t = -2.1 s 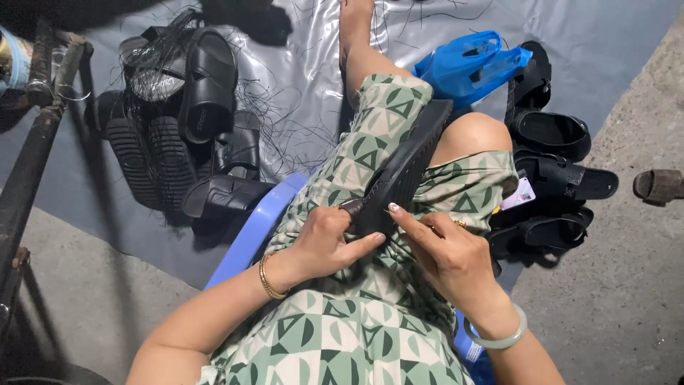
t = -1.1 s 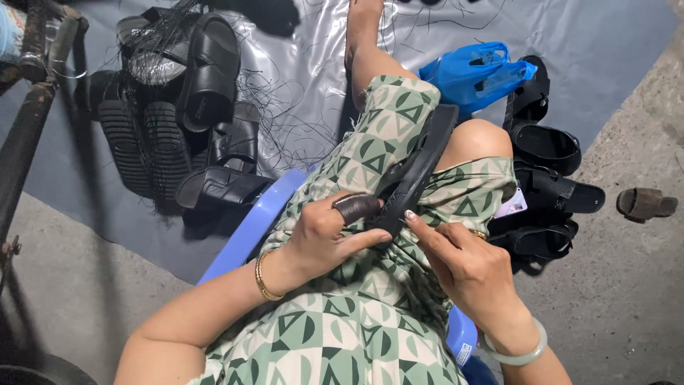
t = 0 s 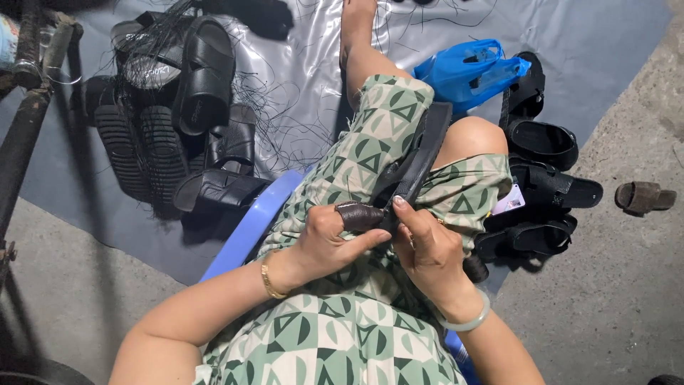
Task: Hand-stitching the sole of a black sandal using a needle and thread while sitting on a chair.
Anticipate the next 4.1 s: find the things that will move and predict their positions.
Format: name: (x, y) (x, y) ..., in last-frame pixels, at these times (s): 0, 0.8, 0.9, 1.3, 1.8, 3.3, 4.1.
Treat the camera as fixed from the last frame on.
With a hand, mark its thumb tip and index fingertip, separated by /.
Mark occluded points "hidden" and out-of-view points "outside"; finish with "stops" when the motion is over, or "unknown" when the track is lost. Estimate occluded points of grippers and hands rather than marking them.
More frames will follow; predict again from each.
wooden-handled stitching awl: (413, 235) hidden hidden hidden hidden (436, 239) (427, 233)
left hand: (381, 232)/(379, 221) (367, 212)/(370, 201) (371, 212)/(371, 203) (372, 223)/(361, 216) (364, 214)/(352, 227) (401, 233)/(390, 214) (393, 229)/(386, 203)
right hand: (403, 226)/(396, 199) (405, 238)/(407, 214) (405, 237)/(405, 213) (399, 237)/(402, 215) (389, 236)/(391, 210) (415, 228)/(415, 233) (424, 241)/(406, 219)

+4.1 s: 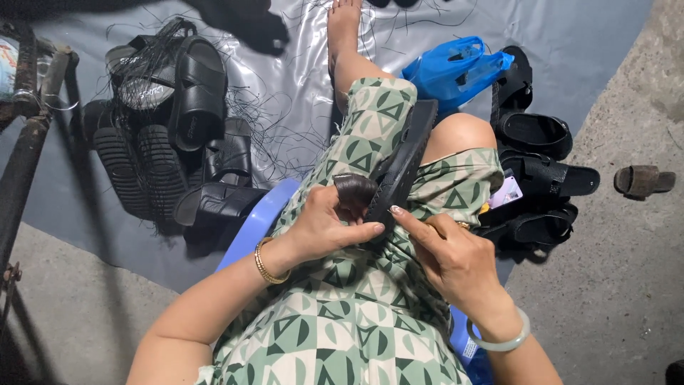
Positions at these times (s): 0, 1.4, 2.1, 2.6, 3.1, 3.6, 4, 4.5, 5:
black slide sandal: (401, 169) (402, 174) (403, 172) (413, 172) (420, 171) (427, 172) (410, 177) (405, 173) (423, 148)
wooden-handled stitching awl: (419, 228) hidden hidden (436, 240) (457, 243) (459, 241) (543, 251) (461, 213) (479, 222)
left hand: (384, 226)/(376, 202) (366, 218)/(369, 205) (397, 247)/(389, 175) (404, 251)/(397, 174) (418, 249)/(413, 179) (436, 251)/(430, 178) (381, 199)/(372, 160) (319, 228)/(312, 227) (244, 164)/(237, 160)
right hand: (417, 236)/(397, 215) (394, 239)/(391, 214) (421, 247)/(430, 204) (405, 242)/(414, 220) (438, 236)/(442, 236) (437, 235)/(438, 235) (524, 243)/(525, 249) (431, 207)/(454, 172) (459, 204)/(480, 181)

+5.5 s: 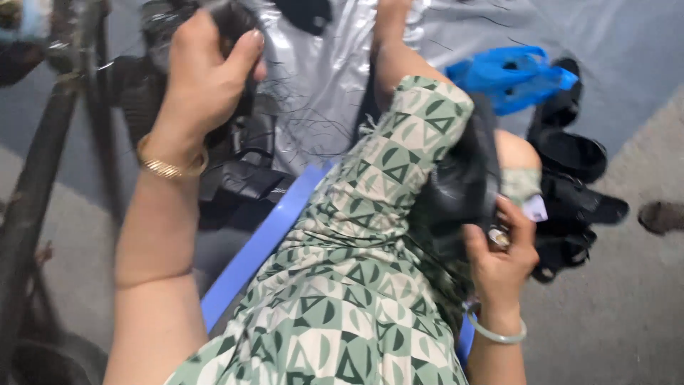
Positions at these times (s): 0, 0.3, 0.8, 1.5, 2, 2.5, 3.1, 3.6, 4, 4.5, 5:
black slide sandal: (465, 182) (474, 180) (496, 184) (477, 167) (474, 168) (471, 167) (492, 183) (492, 183) (473, 174) (467, 173) (467, 173)
wooden-handled stitching awl: (498, 236) (494, 252) (505, 262) (516, 275) (513, 268) (507, 267) (529, 289) (529, 289) (506, 274) (589, 326) (505, 293)
length of black thread: hidden (427, 145) (427, 150) (381, 193) hidden hidden (473, 265) (453, 245) (441, 232) (428, 219) (411, 202)
left hand: (257, 34)/(253, 52) (446, 249)/(453, 192) (469, 268)/(492, 201) (472, 262)/(458, 224) (465, 261)/(469, 215) (461, 260)/(472, 210) (480, 339)/(454, 329) (189, 172)/(199, 152) (425, 245)/(420, 243) (351, 190)/(356, 171) (291, 131)/(285, 98)
right hand: (472, 224)/(499, 202) (466, 241)/(480, 218) (473, 260)/(475, 258) (513, 283)/(503, 254) (506, 276)/(494, 250) (499, 266)/(488, 249) (463, 362)/(475, 310) (441, 291)/(436, 252) (486, 259)/(491, 233) (571, 327)/(551, 286) (495, 271)/(487, 275)

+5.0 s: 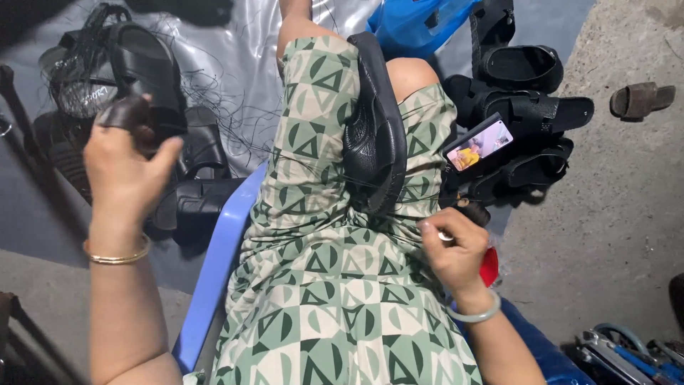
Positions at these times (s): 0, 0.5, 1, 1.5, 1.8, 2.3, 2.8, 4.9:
wooden-handled stitching awl: (445, 235) (421, 211) (459, 221) (439, 204) (445, 208) (439, 213) (461, 213) (530, 227)
length of black thread: (321, 174) (406, 203) (411, 200) (413, 193) (408, 185) (359, 188) (341, 181) (319, 190)
left hand: (176, 141)/(153, 110) (391, 208)/(363, 163) (389, 209)/(363, 159) (390, 204)/(364, 163) (386, 216)/(367, 167) (312, 186)/(308, 178) (266, 160)/(264, 157) (80, 125)/(73, 126)
right hand: (426, 217)/(422, 223) (410, 197)/(408, 202) (421, 214)/(420, 217) (407, 189)/(414, 203) (415, 199)/(423, 195) (413, 200)/(412, 195) (433, 206)/(434, 217) (503, 199)/(500, 188)

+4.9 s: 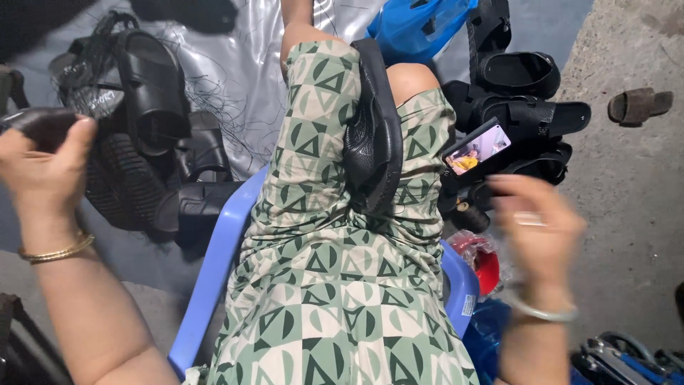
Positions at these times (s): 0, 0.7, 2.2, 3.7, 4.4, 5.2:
wooden-handled stitching awl: (528, 221) (626, 243) (567, 188) hidden (440, 216) (426, 222)
length of black thread: (321, 184) (327, 188) (361, 156) (356, 146) (405, 171) (393, 172)
left hand: (88, 120)/(82, 121) (260, 151)/(255, 142) (87, 53)/(110, 59) (186, 28)/(205, 31) (410, 230)/(410, 231) (403, 235)/(400, 234)
right hand: (501, 194)/(498, 182) (603, 279)/(652, 256) (556, 162)/(553, 143) (502, 263)/(485, 263) (419, 199)/(413, 189) (405, 211)/(396, 206)

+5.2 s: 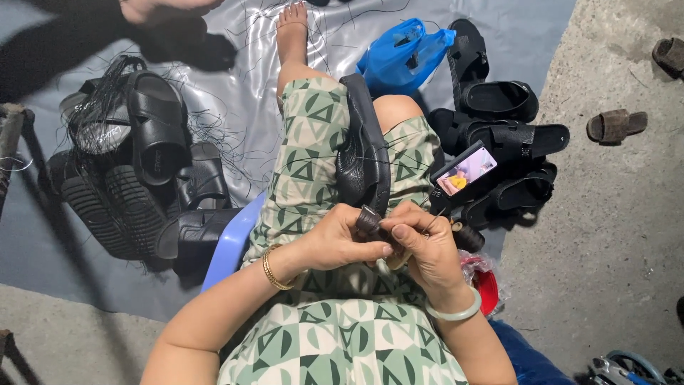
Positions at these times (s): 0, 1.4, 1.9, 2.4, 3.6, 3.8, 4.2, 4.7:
black slide sandal: (362, 150) (362, 150) (362, 150) (362, 150) (371, 154) (375, 149) stops
wooden-handled stitching awl: (411, 237) hidden (633, 225) (463, 186) (400, 207) (406, 216) (419, 233) (422, 228)
length of black thread: (379, 192) (417, 217) (425, 142) (311, 146) hidden hidden (287, 205) (287, 205)
left hand: (392, 250)/(389, 249) (293, 205)/(294, 197) unknown

